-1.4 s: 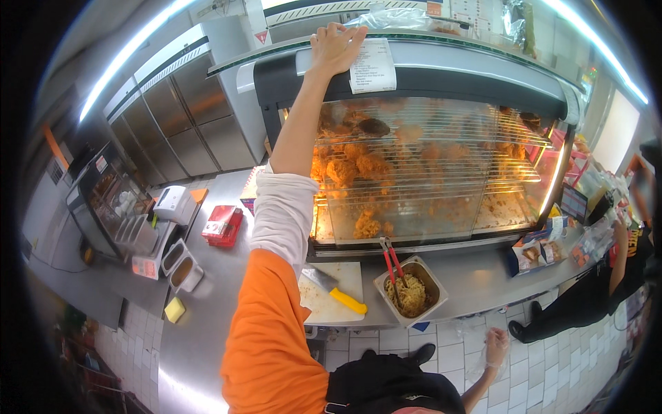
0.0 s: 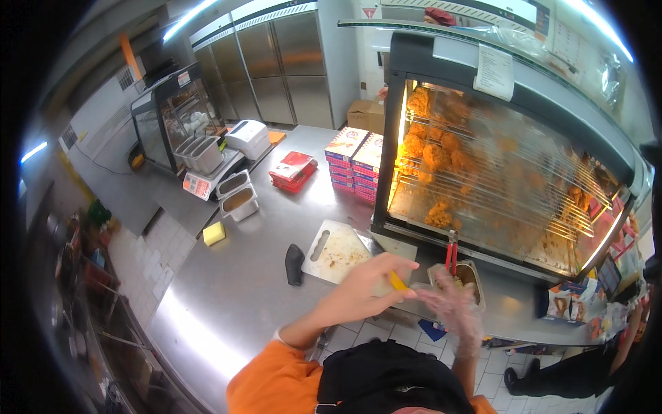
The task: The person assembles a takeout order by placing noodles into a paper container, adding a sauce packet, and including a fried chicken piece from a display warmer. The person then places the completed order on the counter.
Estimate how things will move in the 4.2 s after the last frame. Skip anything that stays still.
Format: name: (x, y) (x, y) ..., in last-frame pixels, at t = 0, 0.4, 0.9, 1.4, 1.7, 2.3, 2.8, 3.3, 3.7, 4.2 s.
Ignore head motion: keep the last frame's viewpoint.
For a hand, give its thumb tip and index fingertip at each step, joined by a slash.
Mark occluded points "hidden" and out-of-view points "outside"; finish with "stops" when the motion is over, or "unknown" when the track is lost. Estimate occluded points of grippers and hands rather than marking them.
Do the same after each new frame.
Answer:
left hand: (405, 296)/(408, 266) (349, 232)/(347, 233) (313, 197)/(301, 180) (293, 182)/(286, 171) (287, 185)/(280, 180) (317, 270)/(320, 255) (394, 394)/(386, 399) (484, 331)/(471, 330) (483, 327)/(470, 316) (489, 309)/(486, 308)
right hand: (470, 286)/(439, 274) (397, 290)/(391, 277) (292, 291)/(291, 289) (271, 301)/(270, 298) (301, 333)/(296, 333) outside outside (440, 404)/(450, 404) stops

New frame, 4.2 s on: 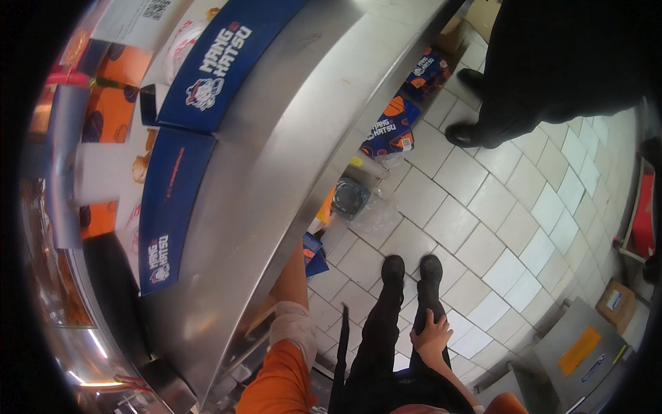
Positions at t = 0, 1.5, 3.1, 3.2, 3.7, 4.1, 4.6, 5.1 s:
yellow paper takeout box: (325, 207) (402, 343) outside outside outside outside outside outside
left hand: (291, 187)/(295, 184) (373, 385)/(390, 350) outside outside outside outside outside outside
right hand: (414, 331)/(431, 311) (467, 327)/(422, 317) outside outside (192, 396)/(186, 389) (150, 402)/(155, 402) outside/(142, 404) unknown

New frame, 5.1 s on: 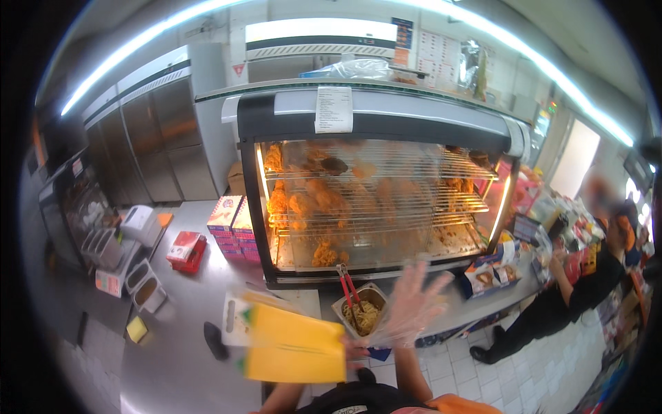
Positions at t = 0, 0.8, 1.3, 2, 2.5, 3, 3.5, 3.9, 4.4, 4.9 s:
yellow paper takeout box: (294, 343) (316, 337) (339, 385) (316, 352) (308, 364) (315, 370) (320, 364) (330, 372) (305, 408) outside
square steel pan of noodles: (362, 312) (362, 312) (362, 312) (362, 312) (362, 326) (356, 332) (351, 328) (350, 325) (296, 345) (216, 406)
red-handled metal tongs: (350, 289) (350, 289) (351, 300) (385, 310) (387, 306) (367, 326) (368, 322) (369, 320) (291, 323) (222, 368)
left hand: (302, 323)/(306, 325) outside (323, 348)/(333, 353) (333, 345)/(341, 340) (328, 355)/(333, 351) (329, 356)/(335, 351) (326, 350)/(330, 339) (330, 350)/(333, 339) (290, 388)/(294, 377) outside
right hand: (452, 305)/(443, 270) (485, 251)/(473, 236) (360, 287)/(345, 292) (395, 312)/(387, 308) (398, 308)/(381, 300) (376, 325)/(362, 330) (369, 328)/(362, 325) (377, 322)/(372, 313) (304, 326)/(301, 320) (224, 367)/(215, 364)

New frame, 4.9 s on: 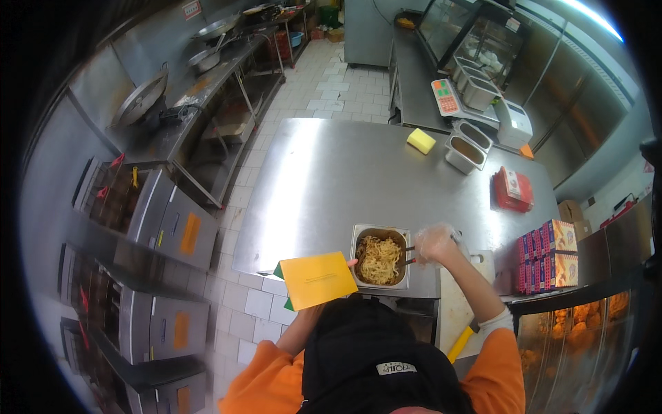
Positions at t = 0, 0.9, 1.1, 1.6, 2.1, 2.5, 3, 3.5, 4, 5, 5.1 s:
yellow paper takeout box: (316, 279) (320, 299) (319, 294) (322, 301) (320, 300) (317, 299) (314, 298) (315, 300) (319, 299) stops
square steel pan of noodles: (380, 258) (378, 267) (378, 272) (378, 270) (377, 269) (374, 268) (373, 267) (372, 266) (377, 266) (373, 261) (374, 260)
red-handled metal tongs: (416, 255) (404, 255) (388, 268) (375, 261) (395, 239) (382, 249) (376, 258) (372, 273) (392, 269) (389, 239) (396, 239)
left hand: (333, 269)/(345, 267) (329, 281)/(346, 276) (331, 279)/(351, 274) (332, 276)/(353, 275) (327, 275)/(350, 276) (323, 276)/(347, 278) (319, 277)/(344, 279) (321, 276)/(347, 278) (324, 274)/(351, 277) stops
right hand: (421, 261)/(421, 248) (409, 278)/(413, 277) (407, 281)/(408, 280) (398, 283)/(396, 280) (409, 275)/(408, 270) (399, 279)/(396, 274) (395, 287)/(395, 284) (394, 301)/(390, 297) (402, 300)/(403, 299) (396, 269)/(392, 265) (400, 270)/(397, 266)

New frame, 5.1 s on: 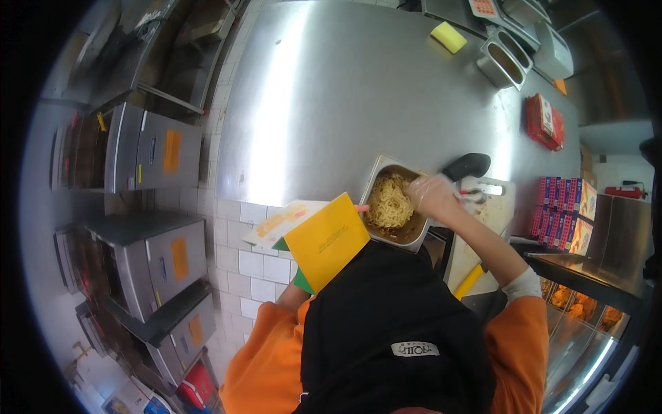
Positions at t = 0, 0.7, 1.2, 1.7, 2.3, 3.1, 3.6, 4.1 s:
yellow paper takeout box: (323, 241) (320, 236) (321, 228) (324, 229) (282, 237) (308, 227) (310, 226) (308, 231)
square steel pan of noodles: (397, 204) (398, 202) (402, 198) (402, 198) (355, 189) (381, 183) (384, 185) (385, 193)
red-handled metal tongs: (440, 194) (427, 214) (438, 222) (425, 215) (429, 234) (429, 234) (424, 198) (427, 206)
left hand: (331, 205)/(367, 205) (326, 200)/(364, 202) (326, 197)/(364, 198) (325, 201)/(360, 204) (302, 177)/(333, 176) (319, 198)/(352, 196) (315, 197)/(346, 196) (309, 208)/(342, 204)
right hand: (419, 198)/(415, 190) (434, 220)/(427, 216) (438, 237)/(432, 233) (432, 225)/(436, 220) (439, 158)/(431, 147) (400, 196)/(396, 166) (429, 196)/(412, 174) (435, 203)/(424, 192)

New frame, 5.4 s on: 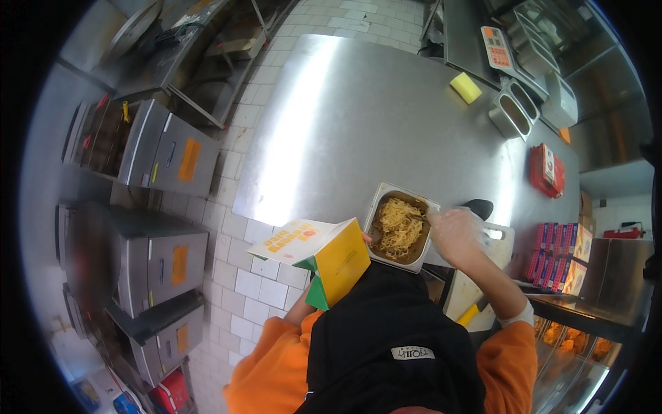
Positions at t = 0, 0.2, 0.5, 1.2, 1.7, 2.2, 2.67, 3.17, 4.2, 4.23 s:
yellow paper takeout box: (327, 259) (325, 258) (325, 259) (324, 258) (321, 258) (321, 259) (319, 262) (317, 261) (336, 174) (341, 173)
square steel pan of noodles: (400, 228) (400, 234) (399, 232) (397, 231) (400, 233) (402, 237) (398, 240) (400, 238) (391, 252) (391, 252)
red-handled metal tongs: (434, 226) (413, 239) (432, 240) (435, 232) (419, 250) (430, 245) (435, 246) (423, 244) (570, 283) (578, 280)
left hand: (344, 235)/(365, 239) (345, 236)/(365, 242) (345, 238)/(365, 243) (346, 238)/(365, 243) (344, 240)/(363, 245) (343, 241)/(361, 245) (340, 246)/(358, 250) (341, 247)/(357, 251) (309, 207)/(305, 184) (312, 204)/(310, 184)
right hand: (437, 229)/(437, 228) (420, 242)/(420, 237) (439, 246)/(427, 237) (445, 236)/(447, 226) (423, 258)/(409, 242) (438, 249)/(428, 228) (440, 247)/(419, 239) (413, 244)/(413, 237) (541, 246)/(529, 213) (549, 242)/(538, 207)

